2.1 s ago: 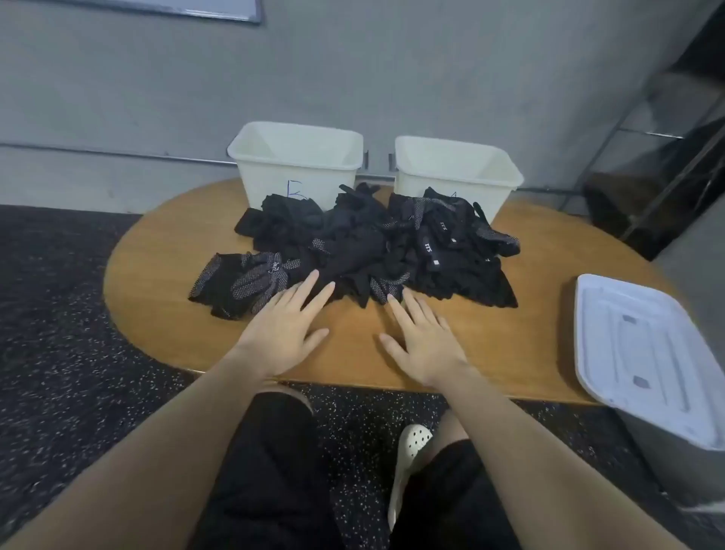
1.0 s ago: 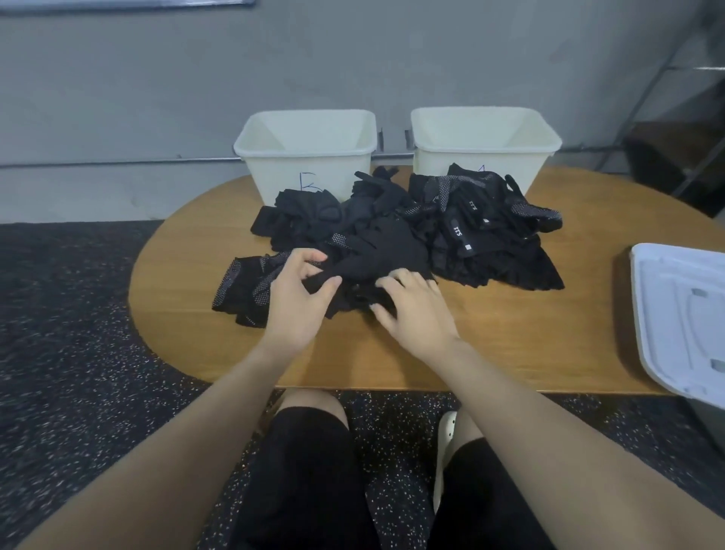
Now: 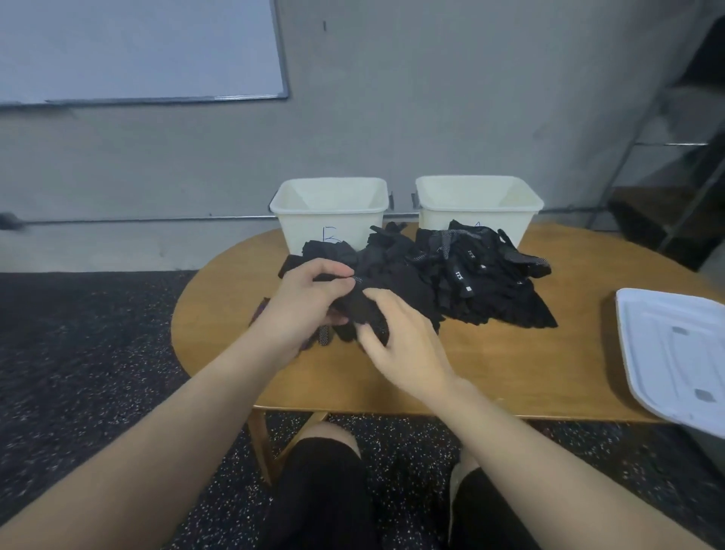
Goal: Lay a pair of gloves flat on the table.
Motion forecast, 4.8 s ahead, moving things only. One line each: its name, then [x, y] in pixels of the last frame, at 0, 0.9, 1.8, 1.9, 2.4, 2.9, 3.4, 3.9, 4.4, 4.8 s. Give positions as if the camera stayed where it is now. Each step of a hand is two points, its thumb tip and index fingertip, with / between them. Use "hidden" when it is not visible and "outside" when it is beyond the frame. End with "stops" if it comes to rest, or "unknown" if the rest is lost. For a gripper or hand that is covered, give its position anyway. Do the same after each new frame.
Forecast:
black glove with white grip dots: [360, 306] [570, 384] [473, 330] [473, 329] [478, 341] [477, 349] [480, 350] [475, 348] [484, 345] [468, 345]
left hand: [348, 280]/[355, 277] [474, 288]/[475, 319] [433, 344]/[430, 333] [435, 345]/[431, 332] [447, 358]/[444, 359] [462, 379]/[450, 366] [453, 366]/[450, 367] [443, 376]/[434, 361] [471, 370]/[463, 327] [434, 350]/[427, 318]
right hand: [361, 322]/[363, 295] [515, 287]/[521, 330] [469, 325]/[478, 336] [473, 327]/[473, 331] [478, 329]/[476, 321] [464, 364]/[460, 348] [460, 365]/[457, 341] [456, 366]/[454, 339] [474, 373]/[471, 338] [449, 352]/[442, 320]

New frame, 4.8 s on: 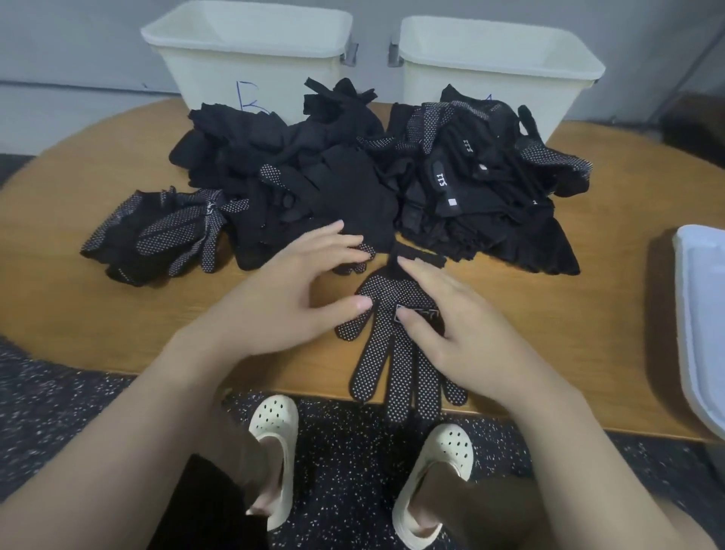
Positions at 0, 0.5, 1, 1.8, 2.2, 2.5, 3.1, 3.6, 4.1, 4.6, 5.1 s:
black glove with white grip dots: [402, 323] [384, 341] [397, 349] stops
black glove with white grip dots: [316, 251] [309, 248] [303, 255] [327, 245] [367, 278] [356, 266] [349, 285] [386, 287] [386, 291] [361, 295] [373, 320]
left hand: [370, 301]/[372, 246] [308, 262]/[304, 225] [277, 228]/[283, 232] [258, 203]/[299, 213] [372, 274]/[359, 239] [334, 246]/[343, 244] [325, 258]/[346, 264] [334, 244]/[334, 238] [347, 231]/[371, 235] [336, 245]/[363, 240] [361, 263]/[353, 303]
right hand: [398, 306]/[399, 251] [393, 321]/[381, 277] [438, 290]/[414, 272] [368, 263]/[366, 275] [381, 262]/[376, 254] [379, 262]/[390, 262] [395, 250]/[379, 262] [417, 237]/[404, 236] [413, 239]/[373, 249] [387, 253]/[388, 223] [382, 252]/[412, 284]

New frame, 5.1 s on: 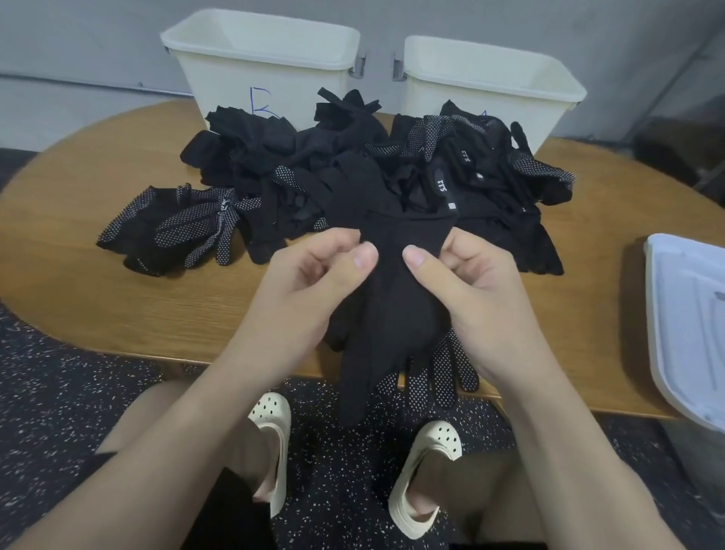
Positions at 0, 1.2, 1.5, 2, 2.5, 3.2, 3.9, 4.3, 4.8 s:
black glove with white grip dots: [391, 304] [423, 314] [421, 317] [417, 321] [416, 324] [408, 313] [372, 295] [369, 296] [395, 298]
left hand: [385, 252]/[377, 287] [383, 274]/[377, 272] [375, 286]/[372, 277] [372, 295]/[367, 291] [396, 286]/[414, 270] [386, 302]/[396, 259] [351, 253]/[363, 238] [373, 252]/[369, 244] [368, 247]/[361, 251]
right hand: [403, 243]/[421, 276] [444, 257]/[467, 286] [437, 267]/[458, 288] [430, 269]/[444, 282] [428, 268]/[438, 275] [389, 386]/[382, 365] [348, 331]/[370, 275] [352, 306]/[384, 257] [398, 350]/[421, 291]

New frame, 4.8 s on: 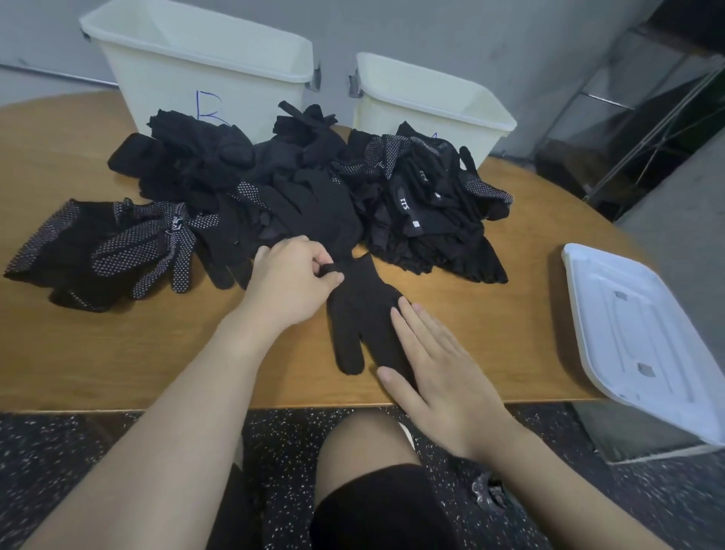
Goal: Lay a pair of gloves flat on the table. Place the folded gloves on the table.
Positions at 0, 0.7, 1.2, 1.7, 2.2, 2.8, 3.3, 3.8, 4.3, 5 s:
black glove with white grip dots: hidden hidden [401, 337] [400, 334] [405, 336] [354, 333] [229, 359] [162, 352] [159, 337] [159, 337]
black glove with white grip dots: [368, 314] [374, 296] [399, 330] [400, 327] [405, 332] [354, 327] [228, 352] [161, 346] [151, 332] [151, 332]
black glove with white grip dots: [149, 243] [149, 243] [149, 243] [149, 243] [149, 243] [149, 243] [149, 243] [145, 237] [160, 210] [299, 296]
left hand: [339, 265]/[331, 269] [354, 238]/[338, 242] [383, 318]/[379, 312] [399, 356]/[386, 341] [410, 339]/[399, 285] [346, 339]/[332, 280] [192, 375]/[207, 311] [149, 275]/[136, 243] [132, 202]/[130, 220] [292, 374]/[260, 361]
right hand: [384, 368]/[396, 307] [438, 353]/[444, 298] [439, 341]/[440, 290] [425, 357]/[422, 308] [427, 351]/[420, 313] [383, 346]/[375, 300] [264, 359]/[252, 300] [197, 349]/[194, 295] [222, 331]/[218, 280] [323, 223]/[303, 247]

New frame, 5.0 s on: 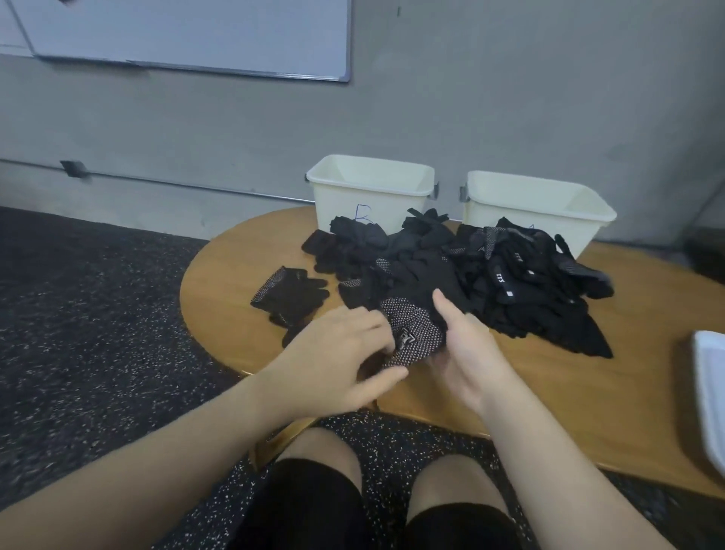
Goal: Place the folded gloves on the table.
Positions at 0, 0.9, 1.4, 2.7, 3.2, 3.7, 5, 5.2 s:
black glove with white grip dots: [410, 327] [484, 344] [472, 365] [470, 362] [468, 366] [442, 366] stops
black glove with white grip dots: [292, 299] [292, 299] [292, 299] [292, 299] [292, 299] [292, 299] [290, 293] [299, 280]
left hand: [403, 365]/[383, 359] [463, 318]/[473, 314] [456, 346]/[465, 353] [471, 382]/[467, 330] [469, 387]/[459, 334] [380, 340]/[384, 315] [280, 284]/[272, 292] [279, 256]/[278, 268]
right hand: [430, 278]/[415, 298] [487, 269]/[471, 294] [474, 337]/[472, 342] [464, 368]/[468, 331] [462, 380]/[470, 333] [427, 361]/[429, 319] [310, 282]/[304, 282] [317, 258]/[311, 262]

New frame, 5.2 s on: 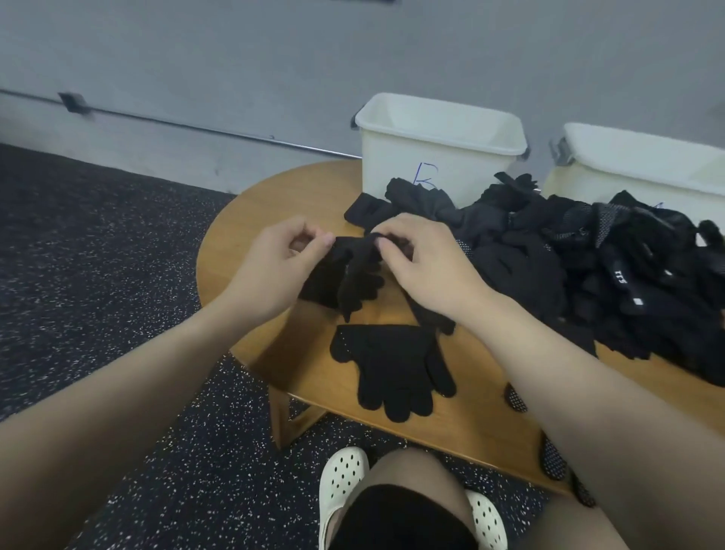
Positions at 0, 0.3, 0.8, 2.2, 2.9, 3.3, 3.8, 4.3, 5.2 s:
black glove with white grip dots: [355, 270] [410, 229] [575, 265] [614, 425] [598, 401] [583, 397] [572, 404] [574, 405] [556, 399]
left hand: [329, 235]/[326, 251] [372, 211]/[392, 240] [552, 231]/[569, 238] [584, 394]/[575, 385] [550, 379]/[535, 358] [530, 366]/[522, 358] [525, 372]/[521, 365] [524, 376]/[519, 371] [559, 361]/[563, 330]
right hand: [381, 240]/[370, 245] [454, 207]/[449, 235] [628, 293]/[616, 324] [631, 374]/[613, 368] [620, 351]/[604, 352] [597, 343]/[630, 380] [584, 344]/[608, 369] [590, 345]/[611, 368] [570, 398]/[573, 349]

